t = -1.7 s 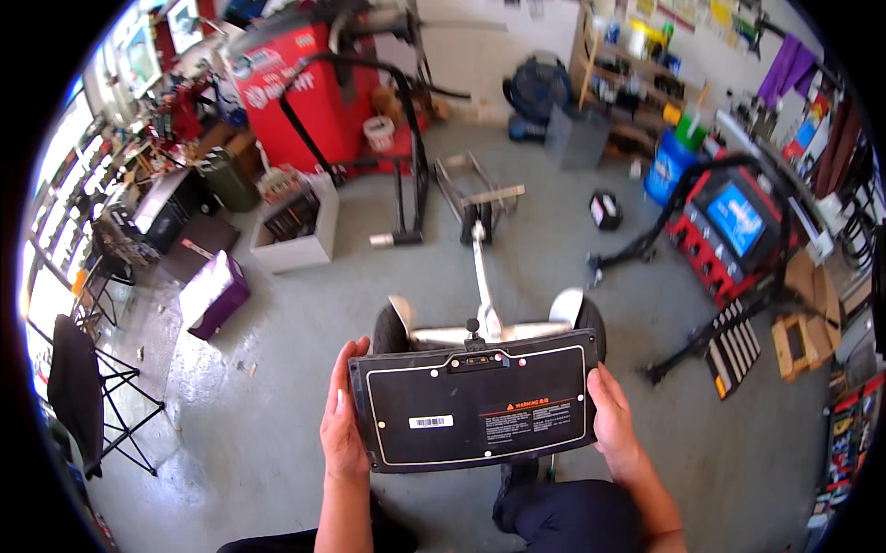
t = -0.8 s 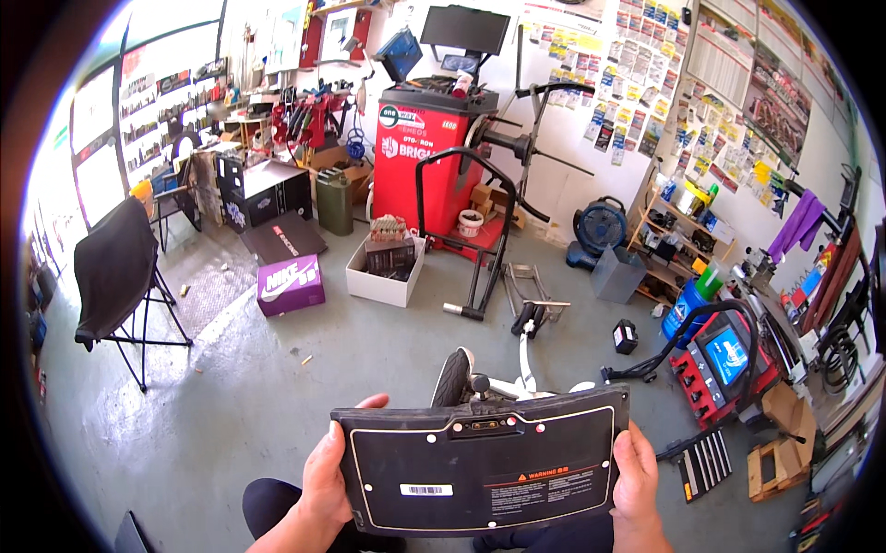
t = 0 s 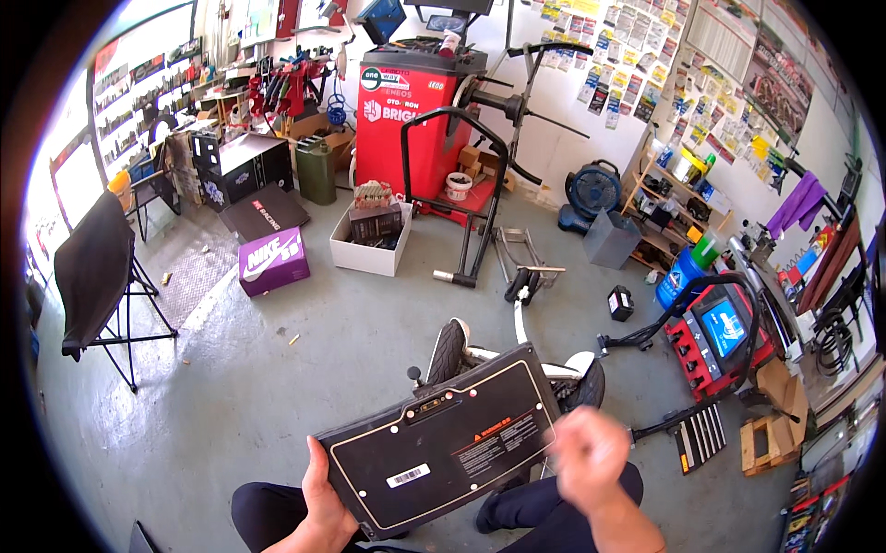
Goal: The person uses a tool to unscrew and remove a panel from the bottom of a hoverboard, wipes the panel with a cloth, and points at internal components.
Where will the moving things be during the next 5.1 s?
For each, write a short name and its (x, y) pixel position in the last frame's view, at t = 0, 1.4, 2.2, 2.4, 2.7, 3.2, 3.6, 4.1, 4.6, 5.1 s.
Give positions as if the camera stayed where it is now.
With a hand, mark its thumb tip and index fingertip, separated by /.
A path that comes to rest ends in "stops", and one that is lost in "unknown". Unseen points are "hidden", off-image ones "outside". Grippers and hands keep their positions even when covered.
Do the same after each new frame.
black battery panel with warning label: (440, 442) hidden (542, 167) (622, 73) (634, 36) (431, 6) (419, 82) (620, 232) (663, 220) (708, 209)
left hand: (305, 433)/(379, 429) (360, 428)/(361, 430) (402, 60)/(406, 123) outside/(440, 45) outside/(435, 35) outside/(270, 33) (242, 27)/(261, 92) (552, 183)/(522, 209) (732, 178)/(723, 200) (766, 179)/(739, 199)
right hand: (554, 427)/(554, 433) (518, 433)/(512, 426) (726, 375)/(709, 386) (719, 156)/(684, 162) (720, 101)/(685, 115) (625, 71)/(595, 95) (609, 155)/(589, 179) (793, 243)/(790, 243) (819, 194)/(818, 203) (816, 196)/(813, 204)

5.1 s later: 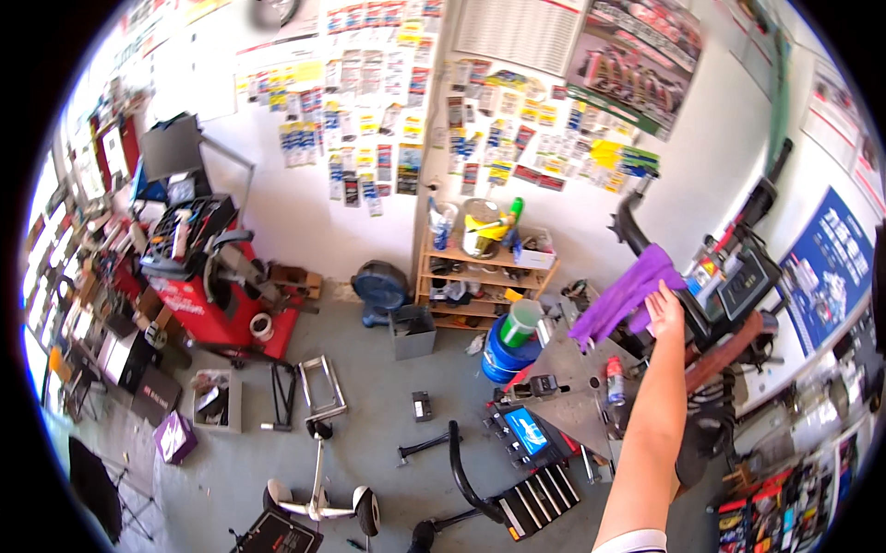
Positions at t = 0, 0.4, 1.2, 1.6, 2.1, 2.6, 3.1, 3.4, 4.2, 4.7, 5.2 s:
black battery panel with warning label: (277, 536) outside (204, 544) (240, 539) outside outside outside outside outside stops
purple cloth: (630, 293) (667, 308) outside (255, 539) outside outside outside outside outside outside outside
left hand: outside outside (180, 552)/(187, 543) outside/(226, 541) outside outside outside outside outside outside outside
right hand: (664, 282)/(661, 285) (725, 313)/(733, 294) outside (248, 549)/(233, 537) outside outside outside outside outside outside outside/(279, 551)

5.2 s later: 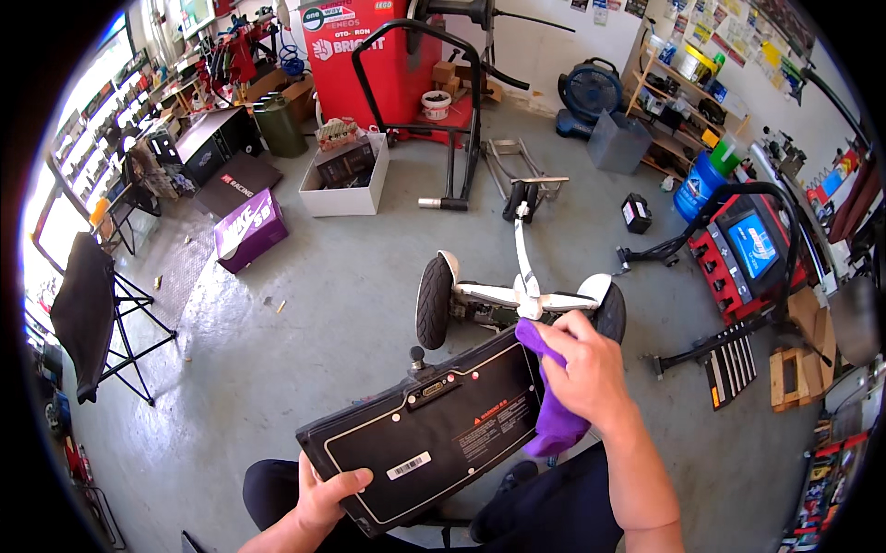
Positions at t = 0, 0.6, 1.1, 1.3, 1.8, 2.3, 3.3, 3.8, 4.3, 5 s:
black battery panel with warning label: (426, 431) (391, 397) (393, 365) (399, 364) (391, 370) (369, 388) (394, 423) (421, 390) (422, 365) (432, 370)
purple cloth: (551, 391) (519, 394) (481, 398) (433, 440) (441, 446) (423, 516) (624, 415) (711, 365) (819, 206) (775, 222)
left hand: (368, 475)/(373, 427) (302, 445)/(317, 400) (286, 417)/(316, 394) (291, 418)/(322, 391) (299, 422)/(328, 395) (312, 435)/(321, 400) (341, 463)/(346, 423) (338, 439)/(339, 410) (345, 414)/(339, 391) (362, 416)/(355, 397)
right hand: (540, 363)/(530, 331) (532, 375)/(521, 334) (483, 407)/(487, 370) (447, 466)/(426, 443) (424, 479)/(404, 465) (432, 547)/(413, 533) (687, 383)/(698, 356) (768, 320)/(752, 318) (849, 212)/(842, 209) (811, 207)/(807, 209)

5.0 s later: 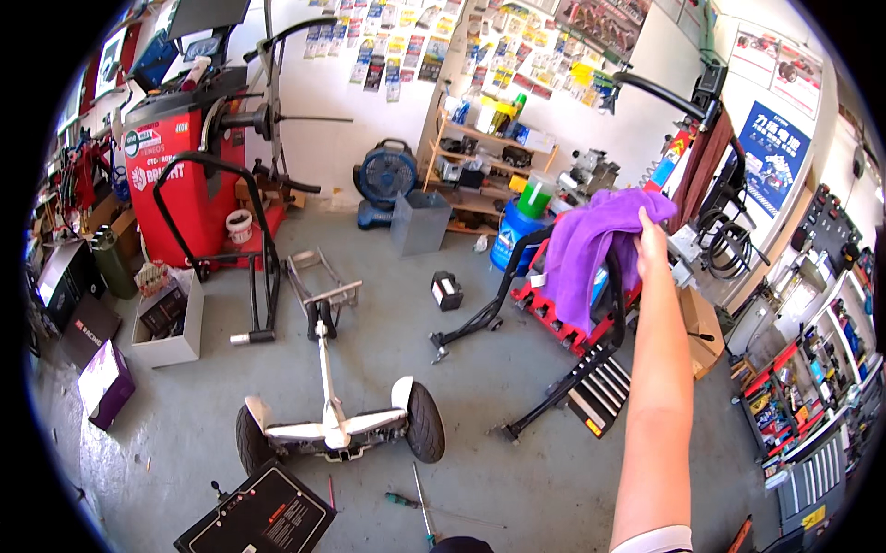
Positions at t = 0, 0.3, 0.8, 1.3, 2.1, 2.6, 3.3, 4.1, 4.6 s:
black battery panel with warning label: (260, 517) (280, 546) outside outside outside outside outside (369, 543) (370, 538)
purple cloth: (595, 246) (584, 275) stops
left hand: outside/(212, 548) outside/(233, 550) outside/(319, 550) outside outside outside outside (298, 533)/(314, 552) (321, 540)/(322, 546)
right hand: (635, 214)/(632, 216) (631, 273)/(644, 275) (409, 510)/(397, 524) (407, 522)/(412, 528) (424, 546)/(436, 545) (389, 535)/(391, 527) (416, 531)/(419, 528) (412, 539)/(419, 525) (406, 531)/(418, 519)

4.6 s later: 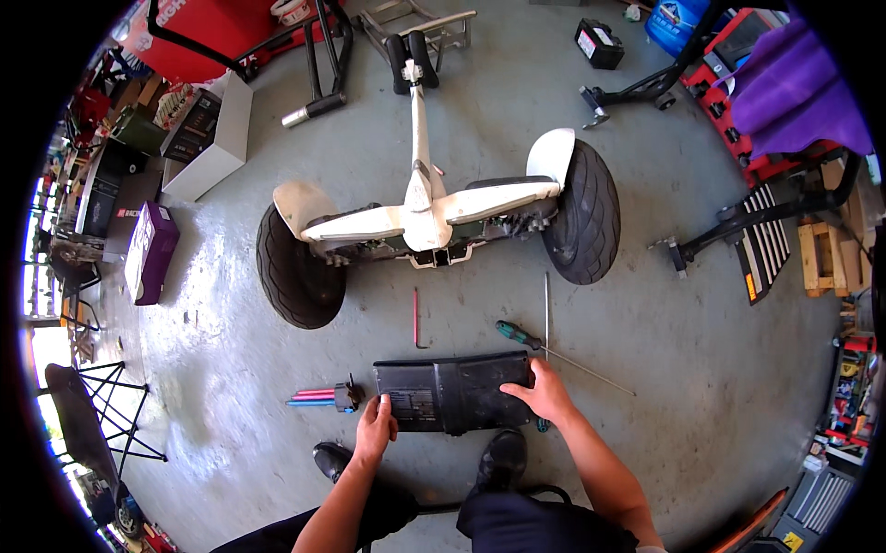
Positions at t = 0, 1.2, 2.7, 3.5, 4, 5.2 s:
white two-wheeled hoverboard: (433, 225) (427, 222) (195, 320) (225, 352) (233, 316) (214, 318)
left hand: (385, 397)/(388, 398) (426, 250)/(403, 204) (221, 366)/(224, 339) (223, 355)/(231, 339) (248, 343)/(249, 337) (221, 394)/(204, 380)
right hand: (504, 388)/(522, 367) (577, 233)/(614, 203) (92, 291)/(51, 287) (120, 353)/(72, 366) (135, 333)/(96, 322) (302, 394)/(279, 364)

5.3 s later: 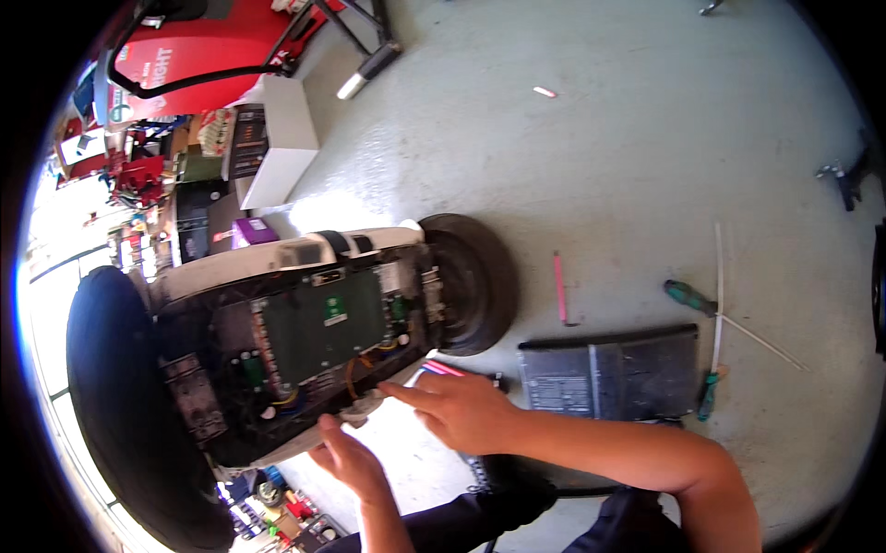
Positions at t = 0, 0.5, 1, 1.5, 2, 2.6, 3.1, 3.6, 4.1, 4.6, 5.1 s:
white two-wheeled hoverboard: (305, 339) (307, 332) (303, 340) (302, 340) (309, 318) (310, 323) (293, 343) (293, 343) (293, 343) (293, 343) (298, 336)
pink hex key: (561, 288) (561, 288) (527, 303) (547, 291) (567, 279) (585, 289) stops
long screwdriver with dark green handle: (728, 319) (728, 319) (728, 319) (728, 319) (728, 319) (729, 319) (669, 357) (545, 413) (536, 413) (538, 416) (571, 400)
left hand: (320, 420)/(309, 409) (315, 411)/(309, 400) (326, 415)/(308, 402) (327, 416)/(304, 406) (309, 395)/(311, 382) (316, 395)/(323, 387) (507, 436)/(520, 392) (360, 363)/(384, 339) (353, 359)/(378, 334) (351, 362)/(377, 334) (326, 421)/(295, 396)
right hand: (424, 416)/(387, 382) (575, 292)/(593, 284) (543, 329)/(535, 308) (416, 402)/(376, 362) (588, 311)/(587, 296) (703, 309)/(709, 288) unknown

